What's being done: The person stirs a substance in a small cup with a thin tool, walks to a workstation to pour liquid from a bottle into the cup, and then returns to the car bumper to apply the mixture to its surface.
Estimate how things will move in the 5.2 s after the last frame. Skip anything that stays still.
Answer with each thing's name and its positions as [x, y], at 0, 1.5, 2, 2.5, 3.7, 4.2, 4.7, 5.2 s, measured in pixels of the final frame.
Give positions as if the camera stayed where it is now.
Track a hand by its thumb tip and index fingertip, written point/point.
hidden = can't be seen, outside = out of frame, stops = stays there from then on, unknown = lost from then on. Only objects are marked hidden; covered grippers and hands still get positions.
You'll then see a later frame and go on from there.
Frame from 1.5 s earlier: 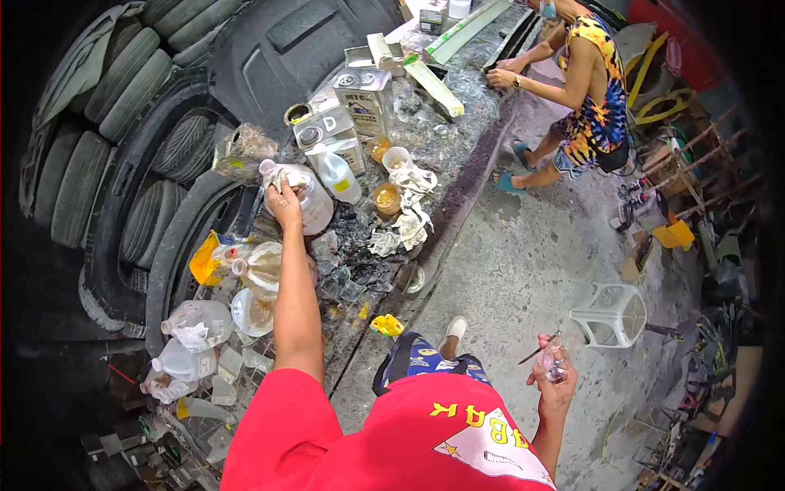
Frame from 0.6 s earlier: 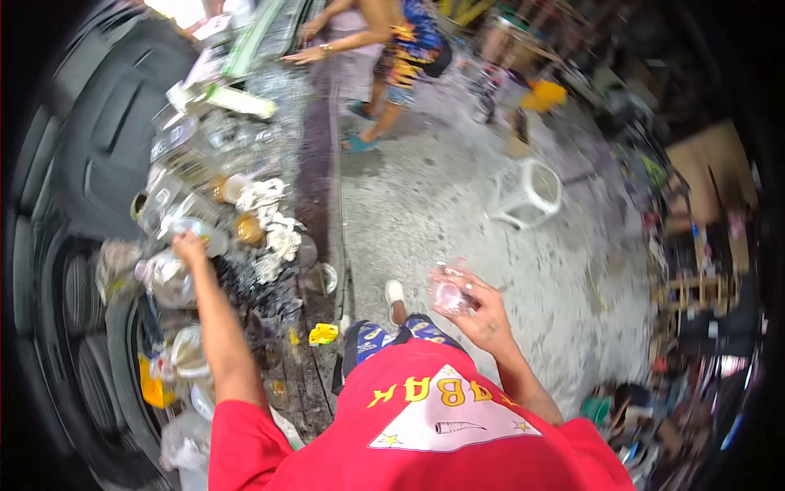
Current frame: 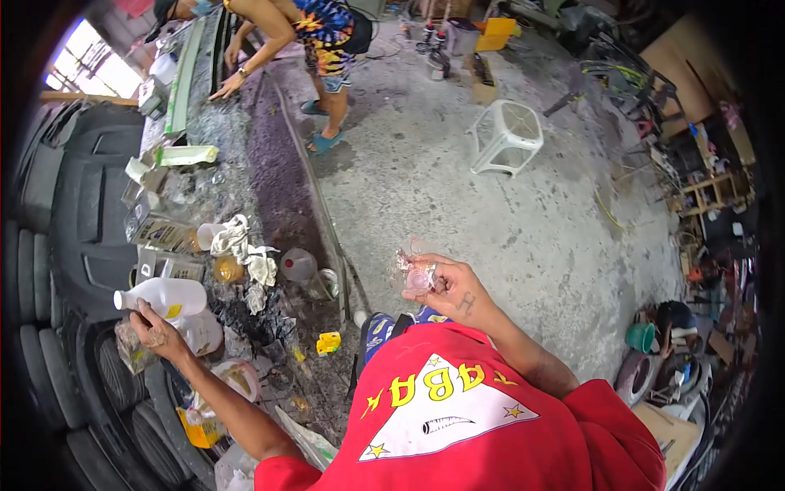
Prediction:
small clear plastic cup: [417, 273] [397, 274] [400, 272] [377, 248] [525, 314] [600, 296] [655, 277] [677, 206]
white plastic bottle with yellow label: [166, 298] [356, 357] [362, 354] [286, 355] [194, 289] [332, 328] hidden hidden
left hand: [140, 300]/[144, 301] [389, 313]/[378, 318] [386, 318]/[376, 321] [264, 334]/[269, 339] [172, 275]/[168, 286] [451, 257]/[446, 250] [624, 248]/[625, 246] [596, 204]/[584, 207]
right hand: [409, 295]/[410, 272] [412, 281]/[395, 268] [411, 285]/[394, 268] [377, 274]/[361, 251] [510, 324]/[520, 299] [592, 307]/[595, 287] [656, 285]/[653, 273] [677, 205]/[673, 202]

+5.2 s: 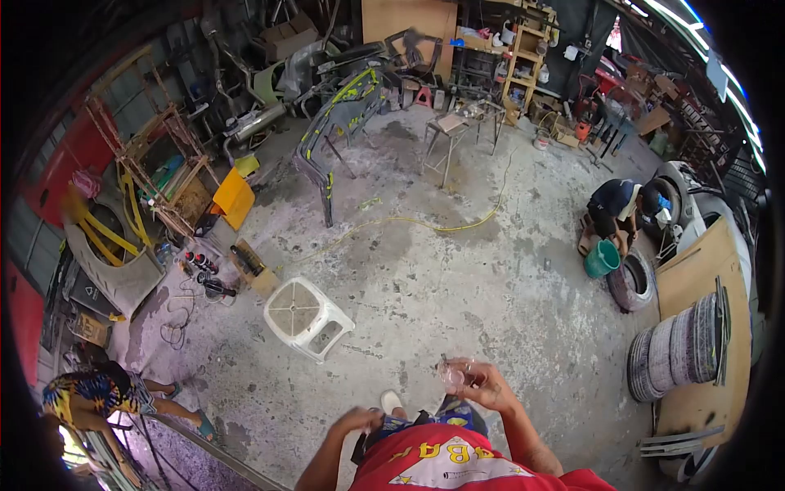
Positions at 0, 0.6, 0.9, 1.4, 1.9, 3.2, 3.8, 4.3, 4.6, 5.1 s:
small clear plastic cup: [455, 377] [389, 183] [362, 143] [319, 96] [289, 87] [252, 88] [278, 80] [271, 77] [277, 77] [292, 67]
thin metal stirring tool: hidden hidden hidden hidden [277, 77] hidden [276, 75] [272, 70] [276, 64] [287, 54]
left hand: [381, 408]/[378, 414] [379, 194]/[383, 187] [351, 153]/[351, 147] [263, 103]/[264, 104] [273, 79]/[274, 77] [241, 80]/[242, 82] [276, 69]/[277, 72] [272, 66]/[273, 68] [276, 62]/[277, 63] [286, 53]/[288, 55]
right hand: [448, 390]/[446, 371] [396, 187]/[388, 186] [369, 146]/[362, 146] [316, 100]/[314, 96] [288, 91]/[286, 87] [252, 90]/[255, 88] [275, 82]/[280, 83] [268, 78]/[273, 80] [275, 77]/[280, 77] [290, 67]/[295, 68]

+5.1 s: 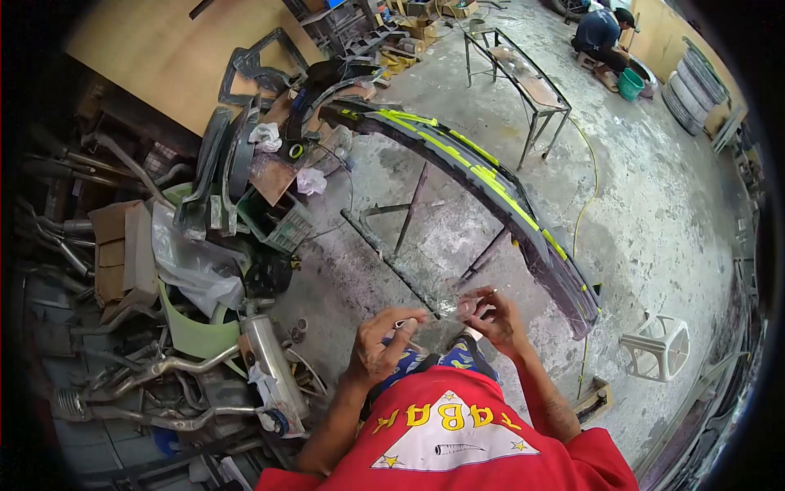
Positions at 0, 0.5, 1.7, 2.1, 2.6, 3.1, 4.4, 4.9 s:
small clear plastic cup: [461, 308] [377, 297] [404, 281] [362, 245] [300, 207] [315, 176] [304, 135] [308, 138]
thin metal stirring tool: [423, 318] [326, 294] [359, 269] [316, 225] [259, 185] [283, 157] [277, 105] [285, 109]
left hand: [414, 323]/[423, 314] [310, 291]/[320, 288] [344, 267]/[356, 265] [302, 222]/[313, 224] [251, 180]/[260, 182] [274, 150]/[283, 153] [276, 105]/[278, 102] [283, 106]/[288, 107]
right hand: [464, 315]/[470, 295] [375, 303]/[392, 289] [404, 290]/[419, 280] [358, 251]/[374, 241] [295, 211]/[309, 206] [310, 180]/[325, 174] [300, 136]/[312, 133] [302, 141]/[317, 137]

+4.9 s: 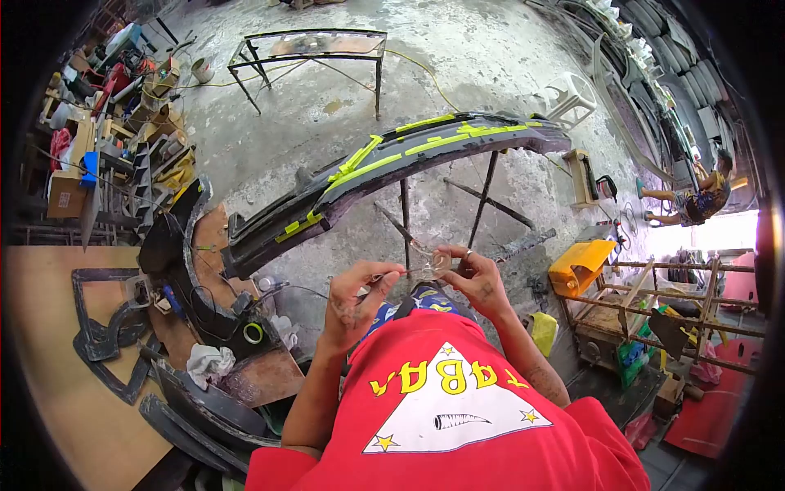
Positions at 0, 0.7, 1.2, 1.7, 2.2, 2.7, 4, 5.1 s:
small clear plastic cup: [437, 263] [450, 260] [456, 262] [464, 265] [474, 262] [461, 266] [291, 380] [280, 366]
thin metal stirring tool: [402, 273] [402, 267] [397, 260] [387, 262] [379, 261] [339, 350] [294, 422] [291, 384]
left hand: [391, 274]/[396, 268] [382, 272]/[390, 263] [367, 264]/[374, 256] [347, 261]/[357, 256] [339, 262]/[349, 260] [332, 380]/[332, 375] [288, 420]/[296, 420] [305, 403]/[310, 401]
right hand: [443, 273]/[443, 249] [453, 270]/[450, 245] [462, 273]/[457, 248] [467, 275]/[463, 250] [472, 270]/[468, 246] [466, 273]/[453, 250] [292, 382]/[284, 376] [283, 370]/[275, 360]

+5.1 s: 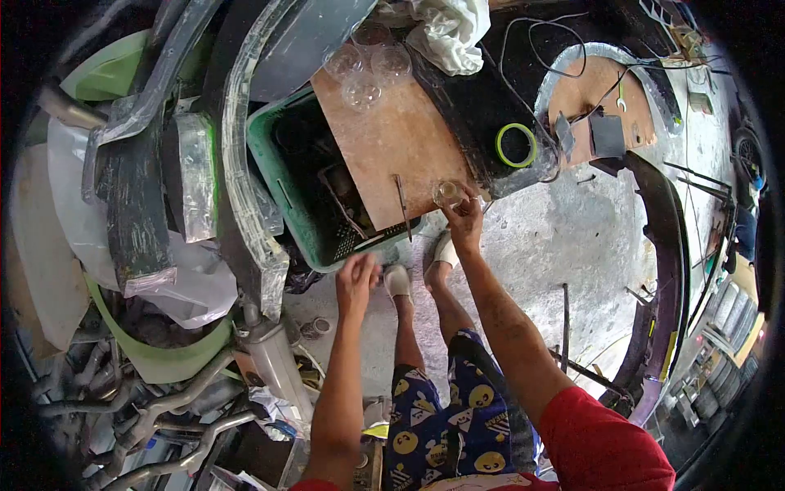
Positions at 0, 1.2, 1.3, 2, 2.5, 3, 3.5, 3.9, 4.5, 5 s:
left hand: [372, 254]/[374, 259] outside outside [431, 480]/[433, 476] outside/[457, 489] outside outside/[497, 490] [528, 485]/[524, 483] [552, 489]/[550, 488] [586, 467]/[583, 465]
right hand: [442, 202]/[459, 182] [331, 427]/[328, 408] [318, 437]/[312, 419] [270, 485]/[266, 480] outside/[336, 487] outside outside outside outside [556, 490]/[553, 489]

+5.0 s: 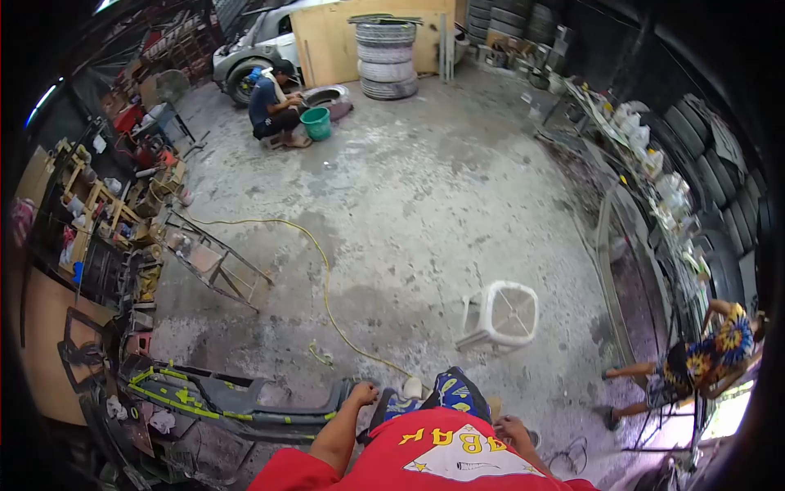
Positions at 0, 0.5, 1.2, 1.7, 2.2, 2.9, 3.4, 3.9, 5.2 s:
left hand: [379, 386]/[377, 391] [329, 53]/[353, 93] [284, 28]/[288, 33] [240, 35]/[250, 43] [245, 171]/[247, 176] [181, 130]/[183, 131] [195, 133]/[196, 136] [177, 120]/[178, 121] [189, 96]/[189, 98]
right hand: [496, 416]/[494, 419] [496, 284]/[496, 288] [408, 176]/[412, 181] [345, 138]/[348, 142] [304, 97]/[305, 100] [245, 110]/[248, 112] [234, 96]/[236, 98] [222, 90]/[223, 91] [213, 75]/[214, 76]

